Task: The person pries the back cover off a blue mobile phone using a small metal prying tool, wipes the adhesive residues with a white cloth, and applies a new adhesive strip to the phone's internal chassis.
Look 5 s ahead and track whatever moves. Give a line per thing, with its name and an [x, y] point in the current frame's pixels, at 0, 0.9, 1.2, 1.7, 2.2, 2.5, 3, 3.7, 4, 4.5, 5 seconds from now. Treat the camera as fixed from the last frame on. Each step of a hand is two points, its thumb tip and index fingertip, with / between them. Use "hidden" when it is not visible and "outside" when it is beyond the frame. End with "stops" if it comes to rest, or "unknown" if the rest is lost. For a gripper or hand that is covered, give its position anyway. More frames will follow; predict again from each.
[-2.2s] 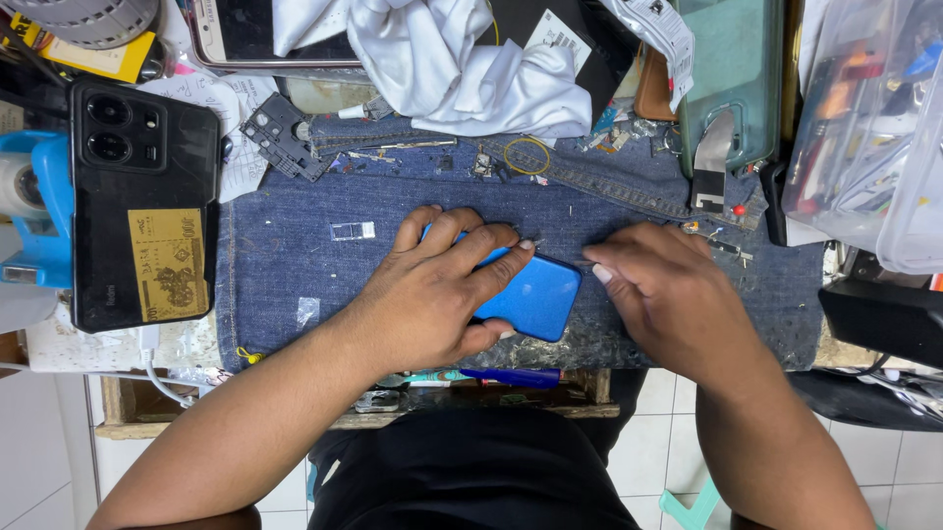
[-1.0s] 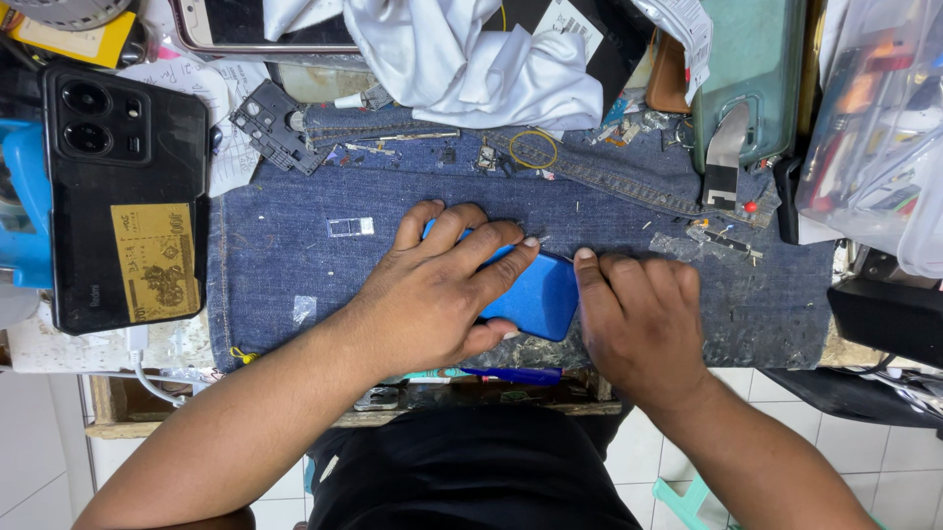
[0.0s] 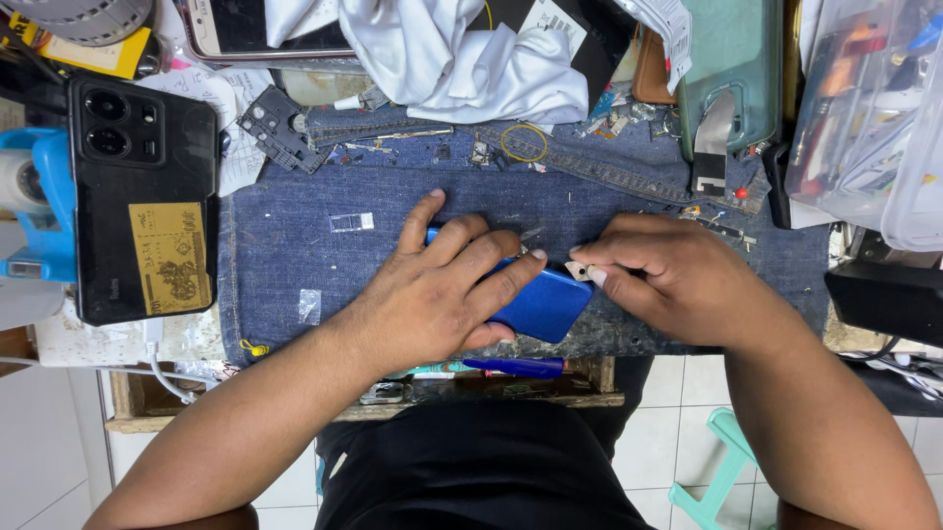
blue mobile phone: [511, 286] [516, 292] [517, 291] [515, 295] [515, 297] [518, 296] [515, 300] [507, 313] [509, 311] [505, 308] [499, 300]
flat metal prying tool: [581, 271] [582, 282] [588, 288] [591, 294] [591, 297] [593, 298] [606, 318] [598, 366] [600, 365] [640, 339] [686, 310]
left hand: [510, 346]/[540, 260] [521, 344]/[540, 272] [521, 349]/[541, 273] [518, 355]/[542, 273] [522, 354]/[542, 273] [522, 352]/[542, 273] [524, 357]/[545, 280] [513, 328]/[545, 317] [520, 339]/[542, 336] [524, 339]/[538, 335] [525, 327]/[541, 320]
right hand: [597, 279]/[576, 254] [606, 285]/[572, 268] [609, 303]/[585, 274] [605, 308]/[593, 278] [612, 310]/[593, 281] [616, 315]/[593, 282] [599, 325]/[603, 296] [592, 358]/[608, 358] [593, 352]/[608, 355] [633, 357]/[654, 355] [662, 179]/[674, 153]

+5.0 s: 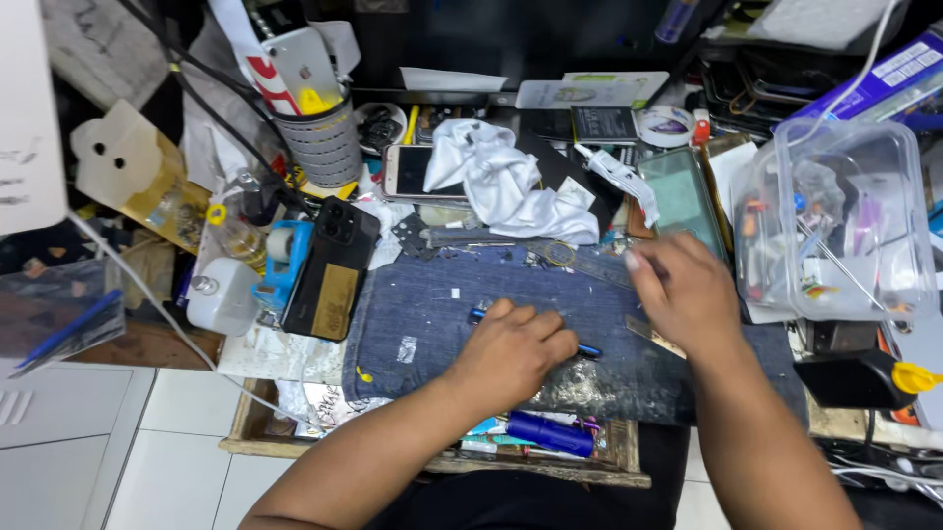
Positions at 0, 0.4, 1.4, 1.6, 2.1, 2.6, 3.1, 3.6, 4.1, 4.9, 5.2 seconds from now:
blue mobile phone: [535, 334] [535, 320] [533, 318] [539, 319] [540, 325] [537, 321] [536, 320] [533, 320] [554, 320] [541, 289] [537, 284]
white printed plastic card: [567, 93] [587, 56] [659, 289] [679, 362] [622, 358] [614, 359] [633, 393] [637, 400] [664, 397] [662, 342] [653, 324]
left hand: [552, 354]/[564, 350] [554, 343]/[562, 341] [549, 337]/[564, 334] [556, 340]/[566, 338] [556, 341]/[564, 339] [561, 339]/[564, 335] [559, 333]/[561, 334] [573, 351]/[590, 340] [583, 341]/[590, 331] [541, 276]/[538, 264] [535, 271]/[531, 261]
right hand: [629, 259]/[634, 247] [544, 81]/[540, 62] [669, 291]/[677, 251] [680, 361]/[686, 352] [635, 361]/[626, 348] [621, 356]/[613, 343] [616, 354]/[612, 343] [604, 347]/[614, 342] [644, 360]/[651, 354] [621, 298]/[640, 289] [614, 284]/[625, 267]

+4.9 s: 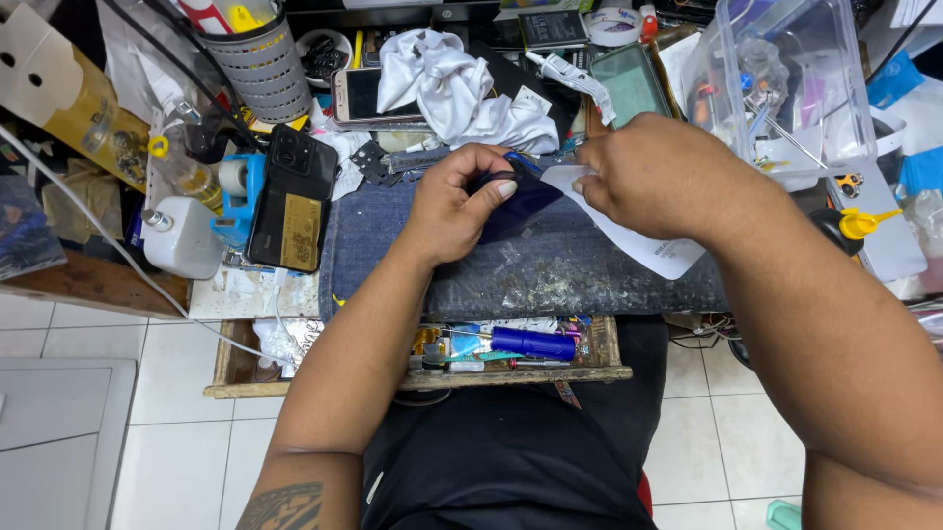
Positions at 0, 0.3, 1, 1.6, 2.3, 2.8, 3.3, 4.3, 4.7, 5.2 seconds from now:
blue mobile phone: [513, 200] [508, 196] [494, 191] [504, 196] [507, 198] [495, 199] [511, 206] stops
white printed plastic card: [626, 227] [618, 213] [598, 202] [609, 206] [602, 208] [597, 152] stops
black bottle with yellow nozzle: [835, 230] [835, 230] [835, 230] [835, 230] [835, 230] [835, 230] [823, 257] [642, 189] [642, 188] [747, 204]
left hand: [511, 187]/[507, 177] [505, 184]/[500, 175] [485, 165]/[479, 151] [507, 181]/[496, 160] [507, 180]/[497, 161] [499, 175]/[489, 155] [512, 182]/[501, 159] stops
right hand: [584, 188]/[601, 181] [577, 177]/[586, 165] [554, 166]/[566, 161] [563, 171]/[569, 158] [559, 174]/[569, 161] [736, 211]/[765, 199] [799, 273]/[843, 274] [641, 219]/[651, 158] [640, 217]/[650, 155] [739, 217]/[774, 184]

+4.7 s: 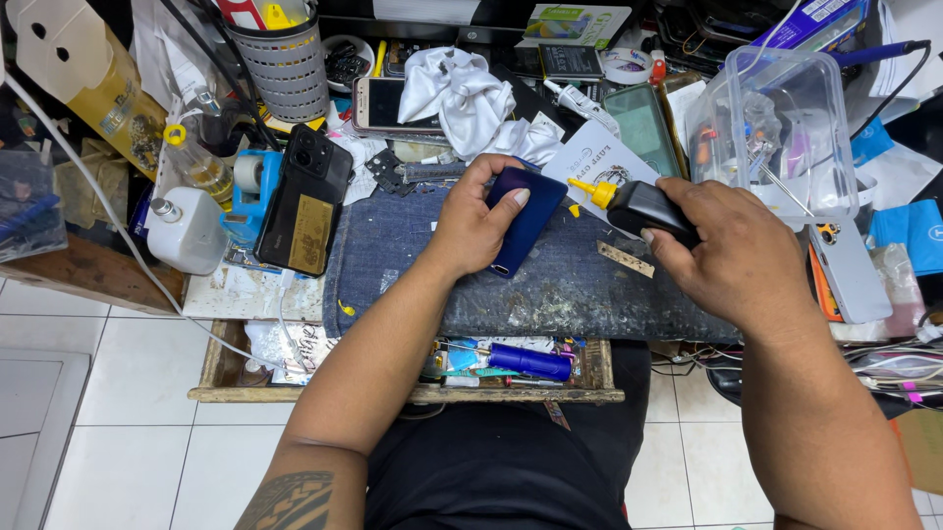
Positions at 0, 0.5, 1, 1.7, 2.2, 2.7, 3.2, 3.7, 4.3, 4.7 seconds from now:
blue mobile phone: [522, 219] [523, 222] [551, 228] [539, 231] [535, 232] [523, 228] [516, 234] [509, 253] [510, 259] [508, 265]
white printed plastic card: [604, 171] [604, 171] [604, 171] [614, 218] [612, 259] [590, 268] [574, 288] [559, 288] [549, 295] [547, 297]
black bottle with yellow nozzle: [653, 212] [743, 235] [768, 272] [775, 266] stops
left hand: [525, 196]/[520, 171] [524, 198]/[519, 176] [550, 216]/[548, 196] [532, 222]/[529, 203] [534, 222]/[530, 203] [518, 210]/[512, 195] [508, 244]/[505, 223] [498, 282]/[499, 244] [497, 295]/[501, 249] [491, 309]/[502, 254]
right hand: [651, 239]/[664, 182] [736, 246]/[769, 218] [741, 292]/[782, 295] [608, 223]/[623, 200] [586, 234]/[597, 225] [565, 249]/[576, 243] [575, 269]/[581, 258] [566, 288]/[574, 285] [567, 300]/[568, 288] [566, 304]/[568, 295]

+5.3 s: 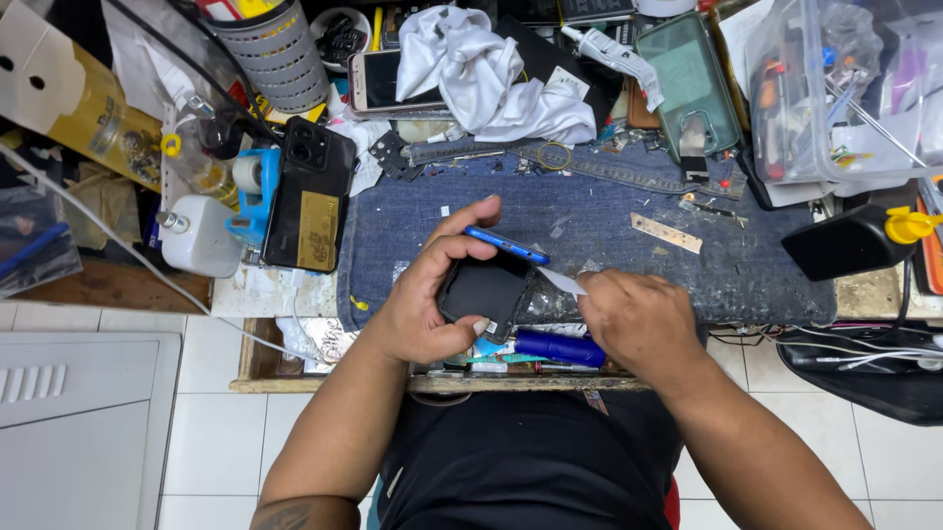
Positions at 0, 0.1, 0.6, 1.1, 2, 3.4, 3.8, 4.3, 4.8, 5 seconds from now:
white printed plastic card: [566, 283] [568, 284] [563, 286] [562, 284] [573, 287] [549, 279] [556, 279] [549, 278] [550, 272] [559, 273]
left hand: [477, 321]/[489, 255] [476, 322]/[490, 254] [477, 323]/[491, 254] [475, 332]/[491, 258] [475, 335]/[490, 262] [476, 345]/[492, 264] stops

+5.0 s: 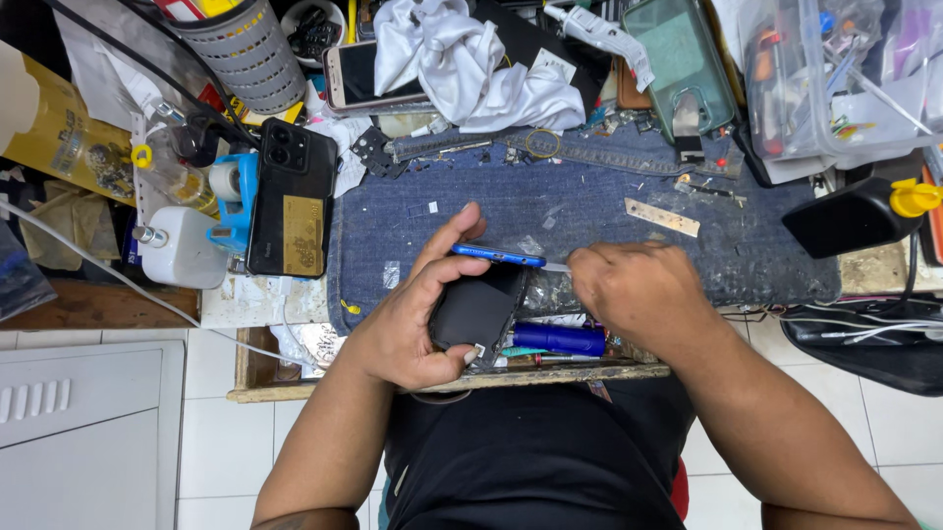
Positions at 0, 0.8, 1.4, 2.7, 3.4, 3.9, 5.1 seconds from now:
blue mobile phone: [491, 274] [487, 271] [470, 250] [478, 271] [493, 257] [511, 215] [533, 213]
white printed plastic card: [557, 268] [544, 268] [587, 251] [608, 232] [596, 229] [608, 233] [607, 233]
left hand: [467, 350]/[485, 264] [456, 355]/[480, 263] [418, 312]/[436, 241] [428, 338]/[434, 282] [478, 338]/[464, 261] [560, 257]/[515, 229] [524, 255]/[558, 224]
right hand: [577, 270]/[591, 277] [576, 273]/[579, 264] [585, 241]/[568, 229] [599, 215]/[622, 165] [547, 292]/[565, 229] [510, 243]/[564, 180] [589, 236]/[620, 186]

